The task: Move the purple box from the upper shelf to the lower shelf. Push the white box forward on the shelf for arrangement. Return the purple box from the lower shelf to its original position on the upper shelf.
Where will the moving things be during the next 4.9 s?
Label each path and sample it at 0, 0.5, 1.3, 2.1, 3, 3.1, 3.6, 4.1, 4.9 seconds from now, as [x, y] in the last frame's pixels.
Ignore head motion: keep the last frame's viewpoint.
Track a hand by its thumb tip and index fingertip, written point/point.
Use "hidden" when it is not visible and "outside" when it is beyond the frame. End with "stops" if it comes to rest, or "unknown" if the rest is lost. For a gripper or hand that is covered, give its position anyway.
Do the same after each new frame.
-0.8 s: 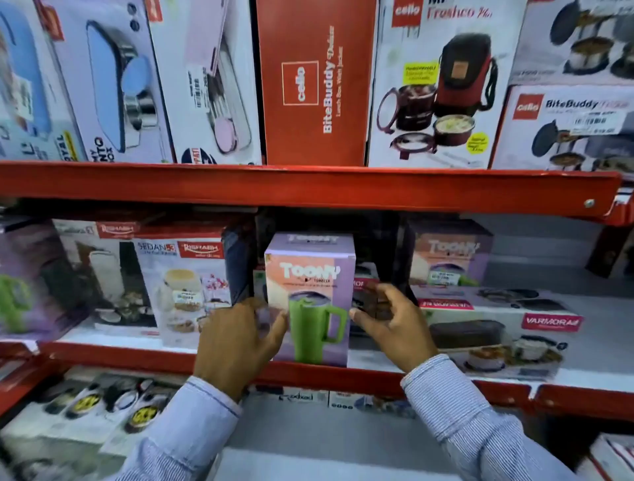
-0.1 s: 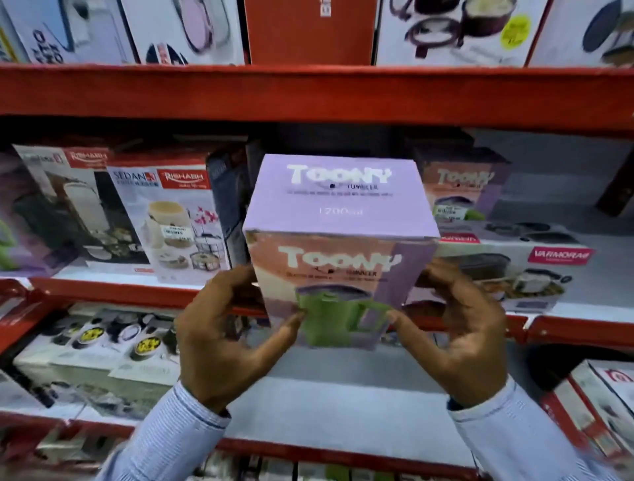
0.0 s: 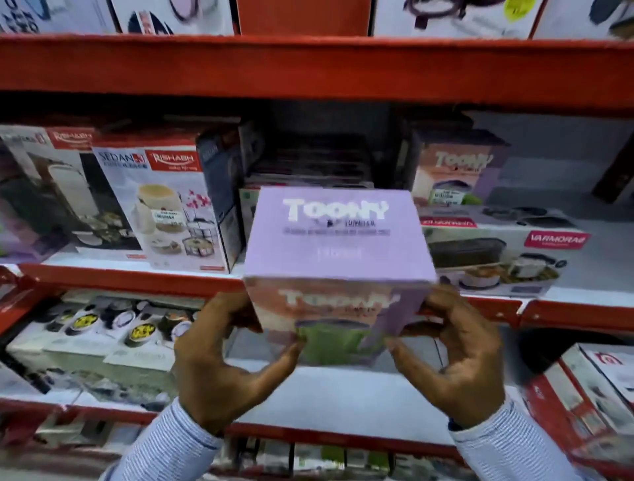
purple Toony tumbler box: [339, 273] [337, 365] [342, 368] [342, 368] [342, 368] [342, 368] [342, 368] [340, 374] [429, 310]
white Varmora lunch box carton: [500, 251] [500, 251] [500, 251] [385, 230] [301, 242] stops
left hand: [292, 333]/[261, 304] [314, 398]/[308, 378] [390, 280]/[390, 254] [314, 260]/[291, 224] [249, 274]/[225, 237] [248, 275]/[224, 238] [232, 290]/[212, 264] [315, 402]/[308, 370] [407, 331]/[375, 268]
right hand: [389, 332]/[409, 282] [367, 396]/[372, 362] [564, 287]/[601, 274] [464, 263]/[478, 240] [378, 267]/[382, 247] [379, 267]/[382, 247] [406, 290]/[404, 279] [371, 415]/[365, 382] [499, 323]/[496, 297]

